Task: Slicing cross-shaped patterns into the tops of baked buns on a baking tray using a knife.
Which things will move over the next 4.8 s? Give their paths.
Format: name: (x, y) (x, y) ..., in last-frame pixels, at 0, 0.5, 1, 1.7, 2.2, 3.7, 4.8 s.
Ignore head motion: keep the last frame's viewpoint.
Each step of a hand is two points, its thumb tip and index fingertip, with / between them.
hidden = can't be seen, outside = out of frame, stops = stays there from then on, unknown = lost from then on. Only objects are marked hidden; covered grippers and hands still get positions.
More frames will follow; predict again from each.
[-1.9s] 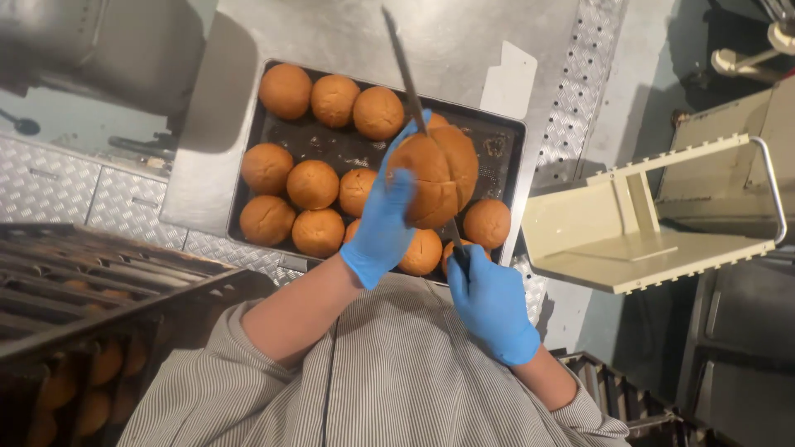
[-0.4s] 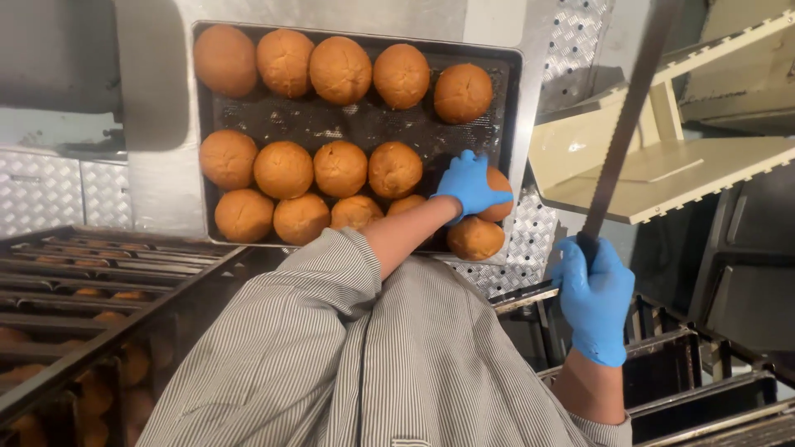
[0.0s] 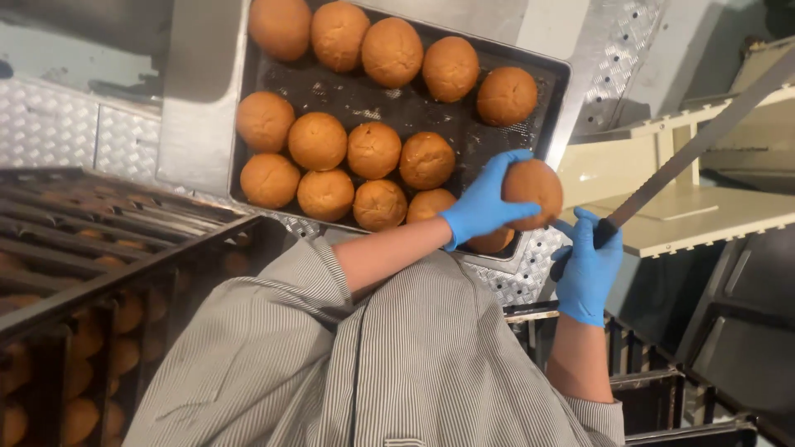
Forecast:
long serrated knife: (696, 149) (684, 144) (469, 180) (394, 78) (324, 140) (336, 151) (326, 142)
round golden bun: (427, 160) (407, 166) (381, 172) (381, 172) hidden hidden hidden
round golden bun: (532, 194) (530, 210) (285, 204) (242, 200) (289, 208) (334, 215) (303, 232)
left hand: (534, 208)/(524, 153) (446, 214)/(443, 162) (206, 190)/(287, 150) (161, 206)/(227, 159) (210, 204)/(284, 143) (278, 233)/(338, 195) (208, 213)/(306, 161)
right hand: (584, 220)/(584, 216) (566, 224)/(567, 220) (433, 175)/(452, 158) (397, 160)/(411, 160) (387, 304)/(389, 286) (395, 312)/(405, 299) (403, 313)/(411, 306)

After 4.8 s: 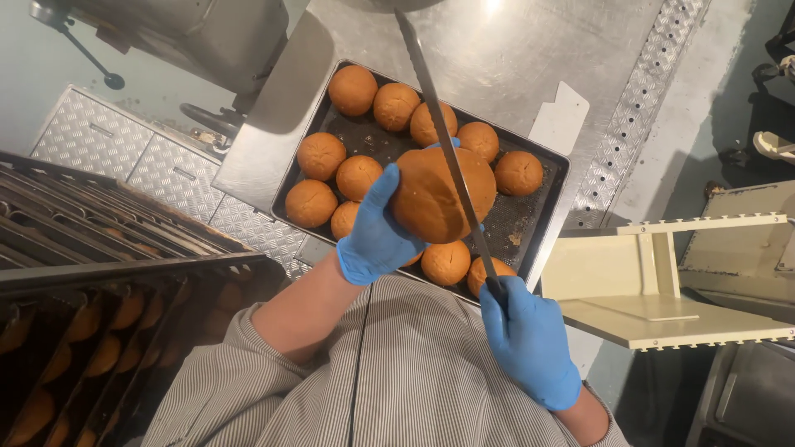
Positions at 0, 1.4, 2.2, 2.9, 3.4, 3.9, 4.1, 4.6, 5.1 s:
long serrated knife: (447, 149) (454, 161) (472, 139) (456, 172) (474, 152) (532, 179) (668, 212) (581, 234) (555, 212)
dark perforated baking tray: (420, 184) (420, 184) (420, 184) (420, 184) (420, 184) (420, 184) (420, 184) (420, 199) (419, 201)
round golden bun: (449, 209) (449, 209) (449, 209) (449, 209) (449, 209) (449, 209) (449, 209) (449, 209) (429, 203)
round golden bun: (442, 194) (468, 210) (451, 182) (444, 176) (482, 206) (480, 188) (508, 219) (501, 225) (478, 215)
left hand: (386, 164)/(447, 150) (410, 182)/(464, 167) (404, 170)/(448, 127) (407, 176)/(428, 123) (451, 201)/(477, 167) (469, 183)/(477, 159) (515, 211)/(507, 198) (434, 206)/(431, 193) (311, 234)/(314, 229)
right hand: (483, 295)/(490, 291) (488, 296)/(485, 288) (490, 293)/(489, 281) (480, 306)/(485, 297) (484, 282)/(489, 276) (534, 309)/(530, 298) (587, 297)/(581, 297) (527, 274)/(535, 285) (509, 273)/(520, 274)

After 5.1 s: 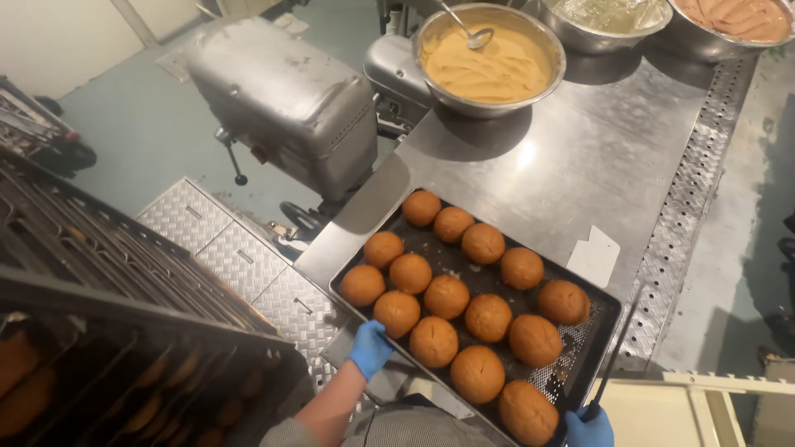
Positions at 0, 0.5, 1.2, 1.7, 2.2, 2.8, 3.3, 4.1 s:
long serrated knife: (615, 350) (676, 400) (518, 380) (473, 372) (439, 374) (421, 366) (384, 332) (449, 416)
dark perforated baking tray: (475, 317) (473, 344) outside (371, 435) outside outside outside outside
round golden bun: (488, 318) (488, 365) outside (377, 415) (341, 414) outside (293, 446) hidden
round golden bun: (534, 340) (561, 370) (452, 422) (436, 397) (402, 393) (392, 446) (344, 410) hidden
left hand: (381, 323)/(384, 319) (372, 408)/(385, 396) outside outside outside outside outside outside
right hand: (568, 411)/(580, 415) (612, 446)/outside (513, 438)/(519, 435) (479, 406)/(484, 405) (437, 388)/(440, 386) (434, 428)/(435, 424) (397, 403)/(397, 403) outside

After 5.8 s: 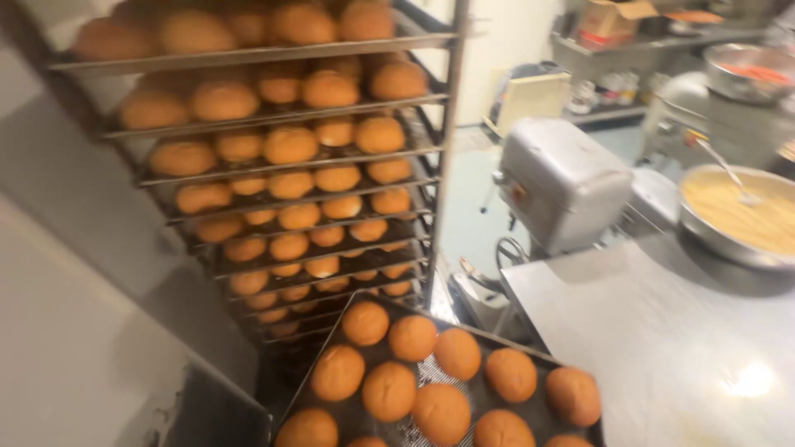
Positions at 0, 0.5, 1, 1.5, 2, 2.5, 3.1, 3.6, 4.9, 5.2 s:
long serrated knife: hidden hidden (729, 430) (628, 364) (550, 313) (641, 324) (778, 390) outside (585, 279) (581, 284)
dark perforated baking tray: hidden (525, 362) (579, 348) (589, 372) stops
round golden bun: hidden (467, 281) (522, 281) (518, 331) (521, 324) (526, 319) (545, 337) (560, 307) (587, 273) (595, 283)
round golden bun: hidden (503, 299) (556, 302) (565, 343) (565, 343) (579, 333) (591, 331) stops
round golden bun: hidden (544, 313) (598, 309) (604, 342) (605, 336) (609, 348) (635, 355) stops

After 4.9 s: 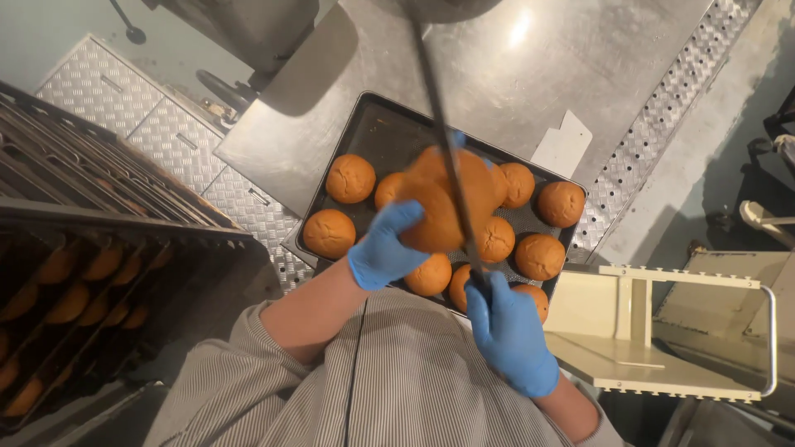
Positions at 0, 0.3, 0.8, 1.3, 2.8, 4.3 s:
long serrated knife: (445, 143) (440, 149) (446, 156) (433, 172) (432, 167) (442, 173)
round golden bun: (445, 201) (460, 217) (461, 220) (449, 209) (487, 219) (511, 205)
left hand: (409, 208)/(446, 173) (420, 222)/(455, 190) (417, 223)/(457, 197) (384, 190)/(449, 145) (406, 207)/(461, 182) (414, 190)/(459, 165)
right hand: (472, 295)/(476, 287) (467, 299)/(473, 290) (476, 295)/(473, 289) (481, 311)/(487, 300) stops

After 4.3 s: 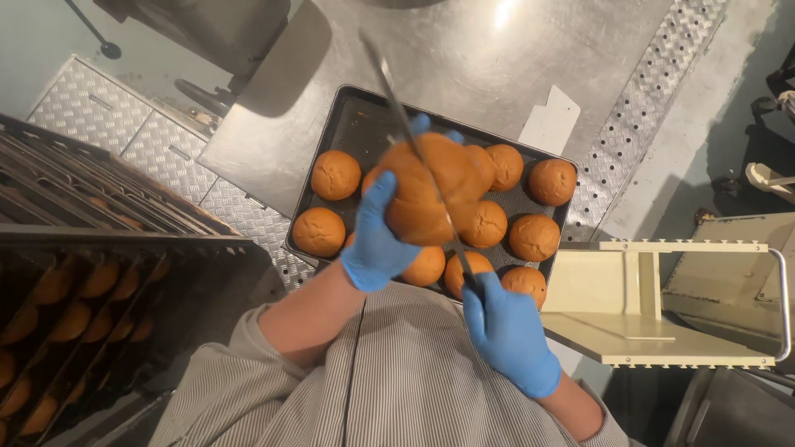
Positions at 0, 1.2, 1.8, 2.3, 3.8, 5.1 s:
long serrated knife: (422, 161) (485, 164) (515, 176) (496, 147) (445, 185) (470, 167)
round golden bun: hidden (363, 122) (376, 100) stops
round golden bun: (418, 153) (418, 153) (433, 161) (447, 98) (446, 102) (418, 91)
left hand: (389, 181)/(435, 152) (368, 137)/(352, 121) (435, 168)/(413, 152) (390, 130)/(440, 129) (404, 170)/(440, 144) (372, 146)/(432, 123)
right hand: (467, 295)/(472, 287) (501, 261)/(506, 257) (519, 266)/(522, 263) (497, 266)/(491, 258) (473, 301)/(479, 292) (501, 291)/(503, 281)

